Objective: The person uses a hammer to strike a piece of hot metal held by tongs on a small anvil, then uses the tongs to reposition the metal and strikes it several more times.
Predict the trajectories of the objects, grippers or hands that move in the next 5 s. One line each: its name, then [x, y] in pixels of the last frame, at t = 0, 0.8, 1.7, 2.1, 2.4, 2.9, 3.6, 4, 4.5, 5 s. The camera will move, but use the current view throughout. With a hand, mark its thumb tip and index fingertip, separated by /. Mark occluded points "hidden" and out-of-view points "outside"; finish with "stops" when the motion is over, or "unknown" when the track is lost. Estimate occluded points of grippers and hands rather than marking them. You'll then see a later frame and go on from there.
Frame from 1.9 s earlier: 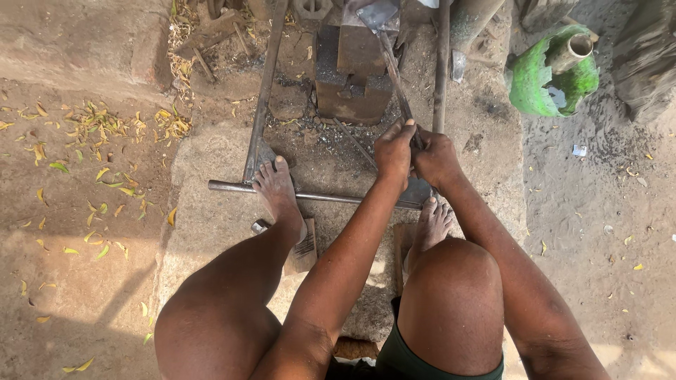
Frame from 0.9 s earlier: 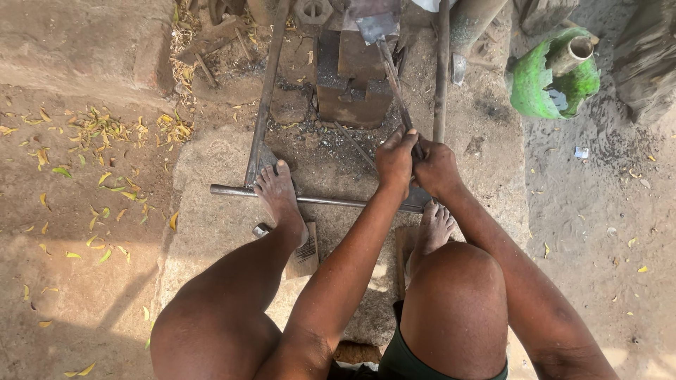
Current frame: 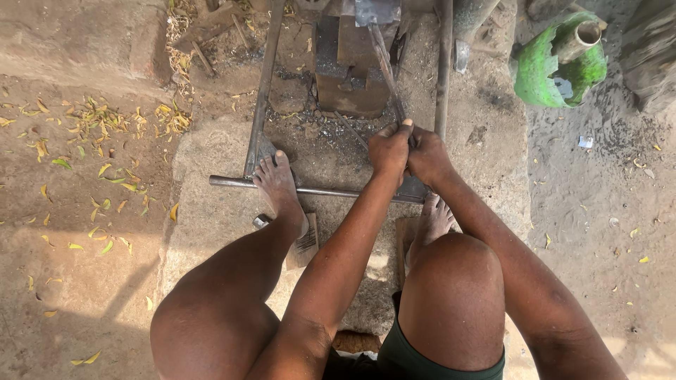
long iron tongs: [393, 90] [416, 60] [417, 57] [415, 57] [410, 60] [414, 64] [409, 64] stops
left hand: [410, 119]/[412, 126] [425, 88]/[439, 88] [434, 93]/[436, 89] [435, 96]/[439, 88] [434, 98]/[438, 89] [432, 105]/[434, 93] [425, 110]/[425, 102] [422, 110]/[421, 100] [418, 108]/[417, 101] [418, 105]/[418, 95]
right hand: [402, 144]/[401, 140] [434, 114]/[434, 72] [437, 108]/[437, 68] [436, 107]/[436, 66] [431, 109]/[429, 72] [433, 114]/[432, 79] [426, 122]/[426, 86] [424, 117]/[423, 80] [421, 116]/[421, 79] [423, 112]/[422, 72]

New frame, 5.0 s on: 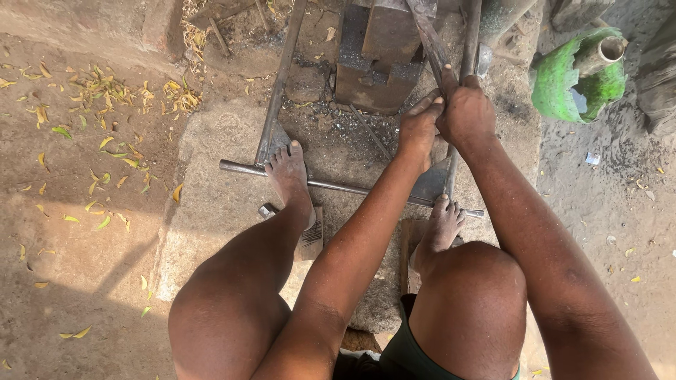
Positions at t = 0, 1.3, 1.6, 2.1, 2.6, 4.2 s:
long iron tongs: [435, 53] [427, 86] [428, 89] [413, 84] [401, 87] [411, 150]
flat grey metal piece: hidden outside outside [334, 107] stops
left hand: [440, 100]/[440, 90] [426, 106]/[431, 102] [418, 105]/[420, 103] [386, 97]/[384, 96] [388, 99]/[384, 100] [254, 161]/[247, 136]
right hand: [443, 108]/[448, 68] [437, 137]/[429, 108] [438, 149]/[433, 114] [421, 140]/[415, 110] [418, 154]/[413, 117] [460, 190]/[431, 167]

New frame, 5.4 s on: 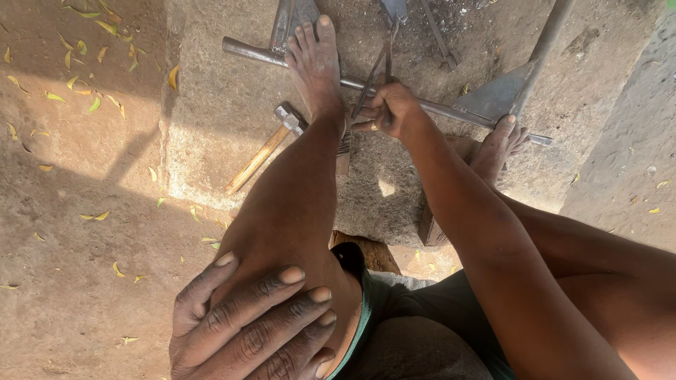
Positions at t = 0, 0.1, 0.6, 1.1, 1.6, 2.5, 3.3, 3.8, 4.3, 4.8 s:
long iron tongs: [381, 72] [379, 71] [412, 84] [477, 32] outside outside outside [546, 4] [539, 2] outside
flat grey metal piece: [394, 8] [394, 8] [410, 2] outside outside hidden hidden outside outside outside
left hand: [309, 348]/[322, 323] [310, 353]/[321, 323] [325, 368]/[324, 351] outside outside outside outside outside [503, 45]/[474, 45] [530, 17]/[502, 54]
right hand: [373, 104]/[378, 81] [361, 99]/[369, 81] [399, 127]/[409, 97] [445, 127]/[476, 71] [531, 88]/[564, 20] [467, 97]/[487, 27] [492, 73]/[517, 9] [503, 88]/[541, 30] [500, 80]/[539, 25] [503, 84]/[517, 45]

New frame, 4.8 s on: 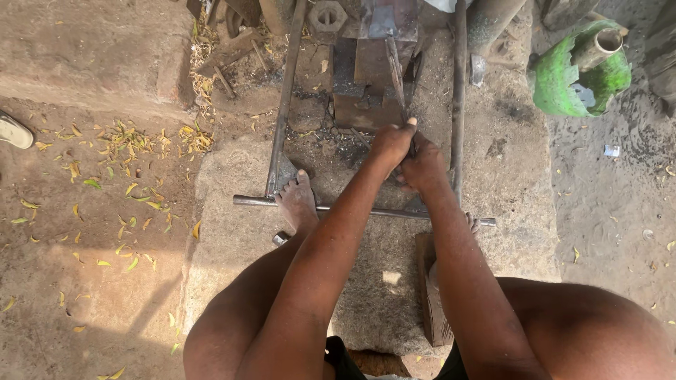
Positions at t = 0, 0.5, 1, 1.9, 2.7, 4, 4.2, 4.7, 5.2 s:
flat grey metal piece: [382, 22] [385, 18] [377, 26] [378, 21] [383, 24] [394, 30] [395, 30] [378, 26] [386, 27]
left hand: [412, 119]/[409, 142] [408, 120]/[407, 138] [409, 124]/[409, 139] [410, 126]/[409, 132] [402, 114]/[404, 120] [403, 122]/[400, 120] [404, 126]/[394, 123] [399, 114]/[390, 115] [401, 118]/[395, 115]
right hand: [401, 156]/[404, 134] [395, 161]/[398, 140] [399, 162]/[397, 152] [403, 162]/[408, 135] [390, 155]/[390, 157] [393, 141]/[393, 130] [393, 145]/[391, 140] [387, 136]/[385, 130] [392, 140]/[390, 119]

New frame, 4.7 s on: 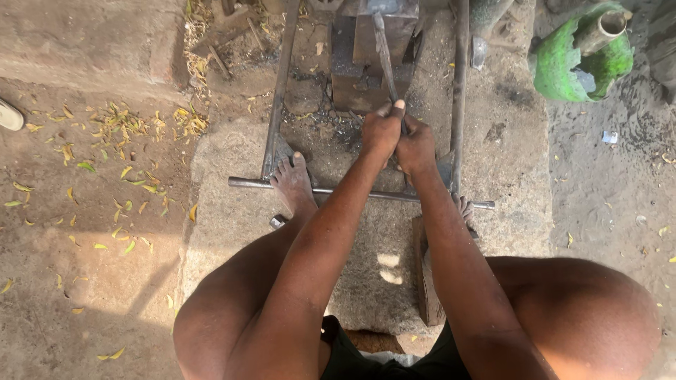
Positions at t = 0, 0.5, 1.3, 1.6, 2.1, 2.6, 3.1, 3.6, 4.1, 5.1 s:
long iron tongs: [391, 84] [395, 85] [396, 88] [394, 89] [398, 88] [398, 89] [397, 89] [404, 86] [410, 84] [410, 83]
flat grey metal piece: [381, 6] [390, 8] [382, 10] [387, 11] [395, 10] [385, 13] [382, 16] [397, 10] [406, 5] [393, 6]
left hand: [402, 99]/[392, 100] [403, 103]/[398, 101] [406, 108]/[408, 114] [402, 106]/[401, 110] [405, 105]/[405, 110] [405, 105]/[407, 110] [405, 107]/[409, 113] [405, 105]/[406, 109] [413, 98]/[410, 97] [412, 101]/[417, 103]
right hand: [389, 121]/[388, 116] [395, 125]/[393, 104] [394, 137]/[392, 118] [389, 136]/[387, 123] [394, 130]/[393, 115] [395, 131]/[392, 117] [396, 129]/[390, 120] [398, 128]/[398, 108] [401, 117]/[398, 108] [402, 116]/[399, 104]

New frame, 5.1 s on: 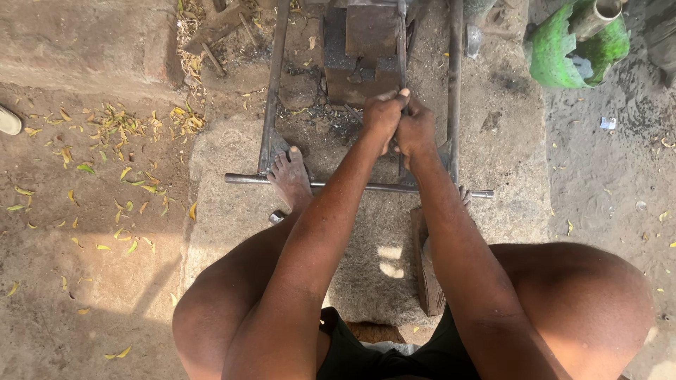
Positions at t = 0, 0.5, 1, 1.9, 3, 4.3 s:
long iron tongs: [404, 76] [394, 81] [408, 93] [526, 285] [530, 285] [532, 287]
flat grey metal piece: outside outside [378, 2] [494, 216] [481, 234] [485, 234]
left hand: [406, 94]/[411, 96] [403, 97]/[402, 98] [320, 100]/[306, 99] [322, 159]/[253, 160] [316, 151]/[290, 146] [333, 154]/[304, 152]
right hand: [396, 109]/[393, 97] [391, 121]/[388, 107] [407, 133]/[408, 129] [536, 321]/[533, 310] [544, 315]/[539, 305] [543, 313]/[542, 308]

